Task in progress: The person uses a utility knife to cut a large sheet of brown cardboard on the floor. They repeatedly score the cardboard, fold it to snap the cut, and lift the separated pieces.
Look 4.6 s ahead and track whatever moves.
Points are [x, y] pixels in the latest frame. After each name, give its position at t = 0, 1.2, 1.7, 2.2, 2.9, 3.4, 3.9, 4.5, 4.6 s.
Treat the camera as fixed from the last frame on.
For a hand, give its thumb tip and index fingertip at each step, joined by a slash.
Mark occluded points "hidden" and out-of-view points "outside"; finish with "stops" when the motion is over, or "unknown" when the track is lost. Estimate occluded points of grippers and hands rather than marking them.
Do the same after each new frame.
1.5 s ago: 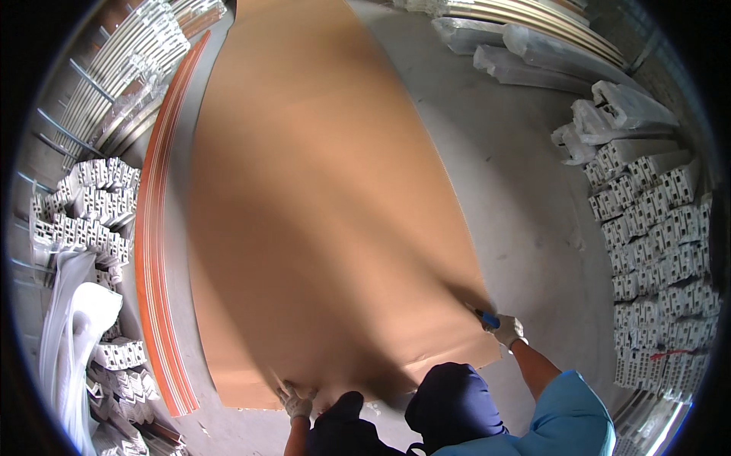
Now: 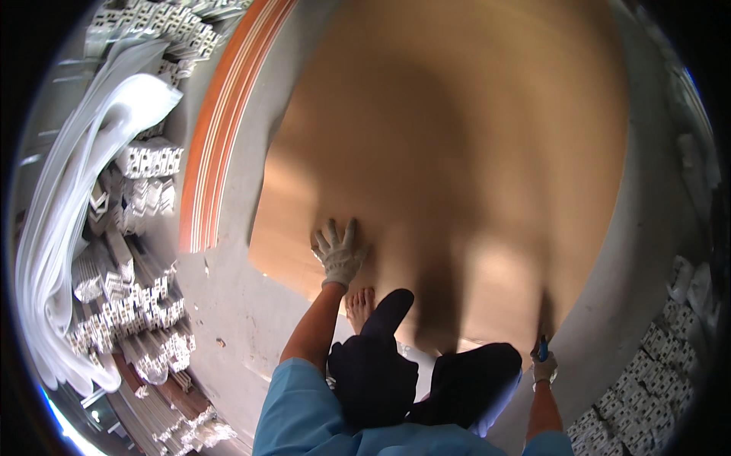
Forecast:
blue utility knife: [543, 348] [705, 282] hidden hidden hidden hidden hidden hidden hidden
left hand: [366, 250]/[349, 222] [181, 36]/[203, 70] outside unknown
right hand: [536, 352]/[543, 355] [701, 305]/[694, 318] unknown

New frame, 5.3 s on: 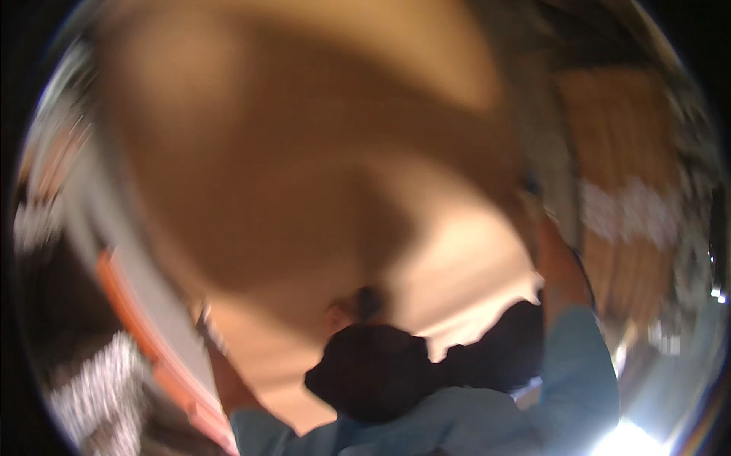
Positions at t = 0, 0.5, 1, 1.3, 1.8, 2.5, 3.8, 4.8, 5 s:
blue utility knife: [531, 187] [538, 169] [537, 156] [539, 148] [537, 152] [534, 159] [526, 155] [246, 228] [223, 280]
left hand: [207, 297]/[188, 294] [207, 290]/[189, 292] [208, 292]/[195, 291] [179, 301]/[191, 295] [181, 306]/[191, 299] [165, 309]/[177, 308] [186, 310]/[180, 306] [201, 298]/[196, 299] [201, 299]/[196, 298]
right hand: [519, 189]/[525, 185] [526, 176]/[531, 173] [524, 161]/[534, 159] [525, 156]/[531, 156] [521, 162]/[521, 166] [520, 164]/[526, 174] [515, 165]/[528, 167] [267, 230]/[255, 213] [235, 282]/[228, 268]

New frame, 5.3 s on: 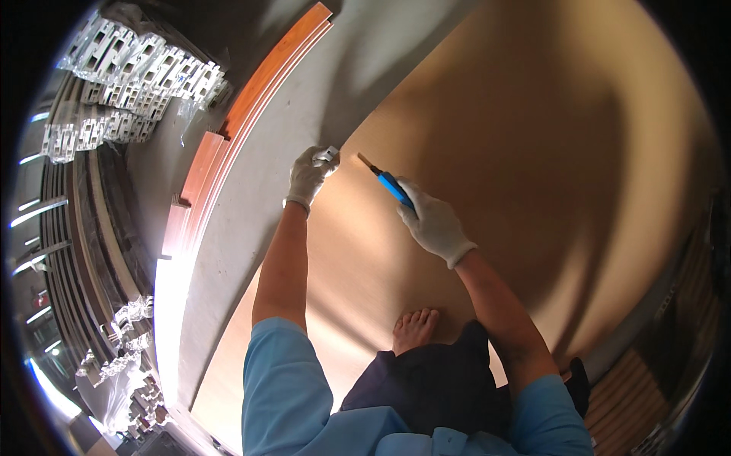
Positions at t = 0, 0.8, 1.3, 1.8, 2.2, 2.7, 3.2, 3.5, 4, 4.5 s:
blue utility knife: [393, 187] [348, 165] [417, 229] [518, 331] [516, 332] [537, 354] [561, 379] [571, 352] [586, 287] [446, 223]
left hand: [338, 160]/[329, 150] [335, 163]/[332, 150] [326, 160]/[323, 151] [313, 146]/[307, 136] [454, 274]/[468, 257] [448, 271]/[461, 253] [449, 271]/[460, 251] [444, 267]/[457, 250] [446, 271]/[459, 252] [355, 134]/[339, 123]
right hand: [404, 205]/[404, 180] [379, 194]/[359, 166] [446, 266]/[428, 234] [529, 352]/[520, 330] [521, 350]/[515, 331] [543, 370]/[537, 353] [564, 390]/[557, 377] [578, 413]/[580, 401] [583, 305]/[587, 295] [455, 245]/[456, 220]

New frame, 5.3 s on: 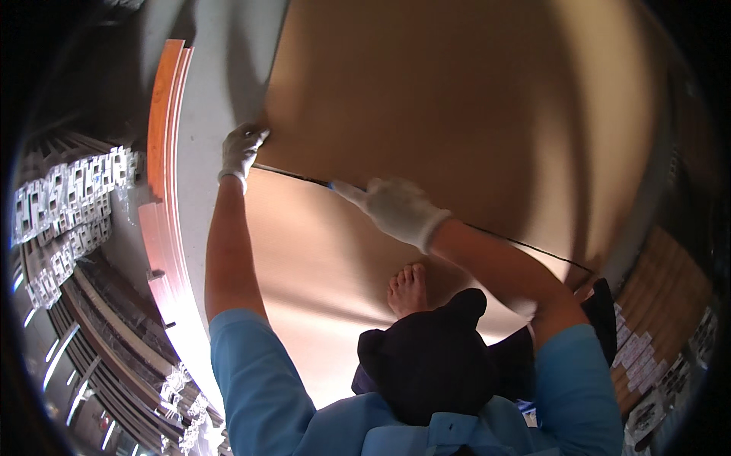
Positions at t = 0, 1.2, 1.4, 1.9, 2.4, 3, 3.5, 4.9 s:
blue utility knife: [335, 186] [611, 233] [631, 246] [623, 169] [609, 117] [611, 126] [642, 146] hidden
large brown cardboard sheet: [451, 103] [520, 60] [542, 38] [542, 38] [514, 6] outside outside hidden
left hand: [266, 129]/[259, 131] [397, 131]/[400, 119] [424, 192]/[429, 179] [460, 115]/[465, 85] [444, 124]/[448, 86] [513, 80]/[517, 50] [506, 38]/[480, 39] unknown
right hand: [376, 204]/[340, 182] [605, 242]/[610, 234] [617, 252]/[623, 251] [613, 175]/[614, 180] [599, 125]/[602, 131] [599, 122]/[599, 132] [631, 138]/[630, 145] unknown

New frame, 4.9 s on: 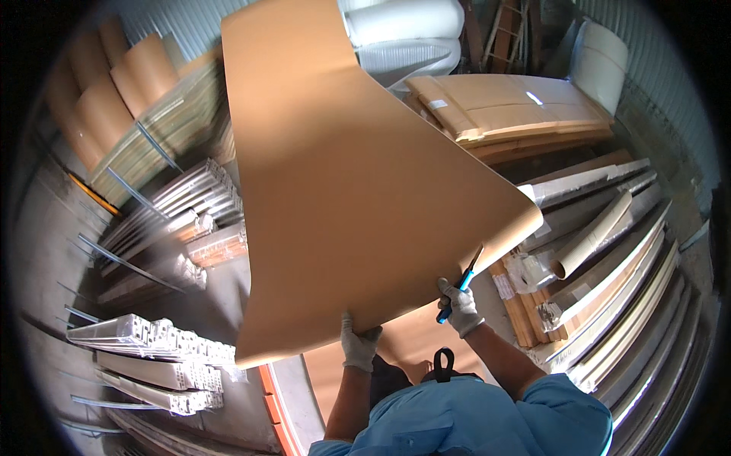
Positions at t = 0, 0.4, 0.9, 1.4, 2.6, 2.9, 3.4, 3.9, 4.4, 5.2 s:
blue utility knife: [461, 285] [540, 327] [483, 398] outside hidden hidden hidden hidden hidden hidden
large brown cardboard sheet: [348, 194] [336, 218] [317, 292] [359, 393] outside hidden hidden hidden hidden hidden
left hand: [345, 314]/[356, 307] [347, 370]/[348, 359] outside/[316, 442] outside unknown
right hand: [441, 280]/[449, 287] [550, 307]/[537, 315] [531, 366]/[498, 361] [509, 453]/[497, 438] unknown

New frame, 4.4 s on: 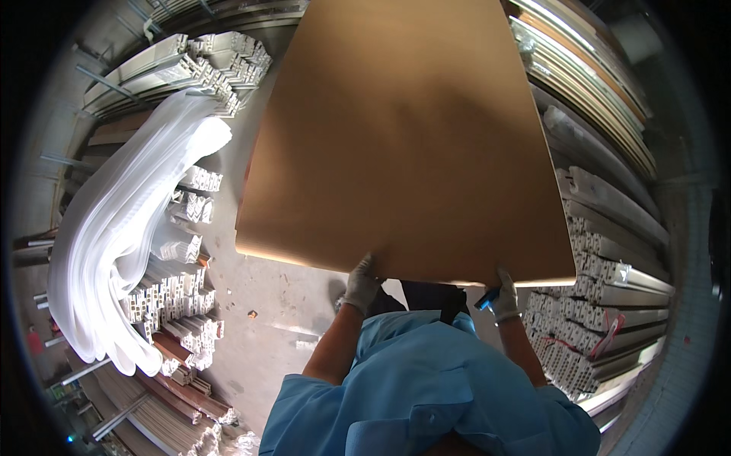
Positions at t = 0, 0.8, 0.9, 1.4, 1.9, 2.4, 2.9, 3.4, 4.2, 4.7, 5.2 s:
blue utility knife: [488, 299] [490, 305] [481, 323] [462, 367] [457, 306] [437, 269] [481, 258] [480, 240] [472, 249] [465, 254] [460, 254]
large brown cardboard sheet: [405, 142] [425, 158] [417, 169] [409, 182] [421, 164] [395, 159] [407, 154] [411, 162] [382, 183] [388, 195] [395, 194]
left hand: [366, 249]/[376, 247] [376, 265]/[379, 264] [373, 289]/[375, 290] [359, 326]/[363, 320] [355, 254]/[357, 251] [350, 231]/[351, 228] [350, 203]/[351, 200] [345, 199]/[347, 197] [335, 227]/[333, 230] [328, 238]/[331, 238] [324, 236]/[326, 239]
right hand: [501, 263]/[497, 263] [501, 272]/[499, 271] [491, 295]/[489, 297] [469, 342]/[468, 347] [465, 282]/[464, 286] [444, 249]/[441, 255] [479, 247]/[478, 249] [475, 230]/[474, 233] [465, 243]/[467, 245] [458, 254]/[462, 252] [454, 253]/[460, 253]

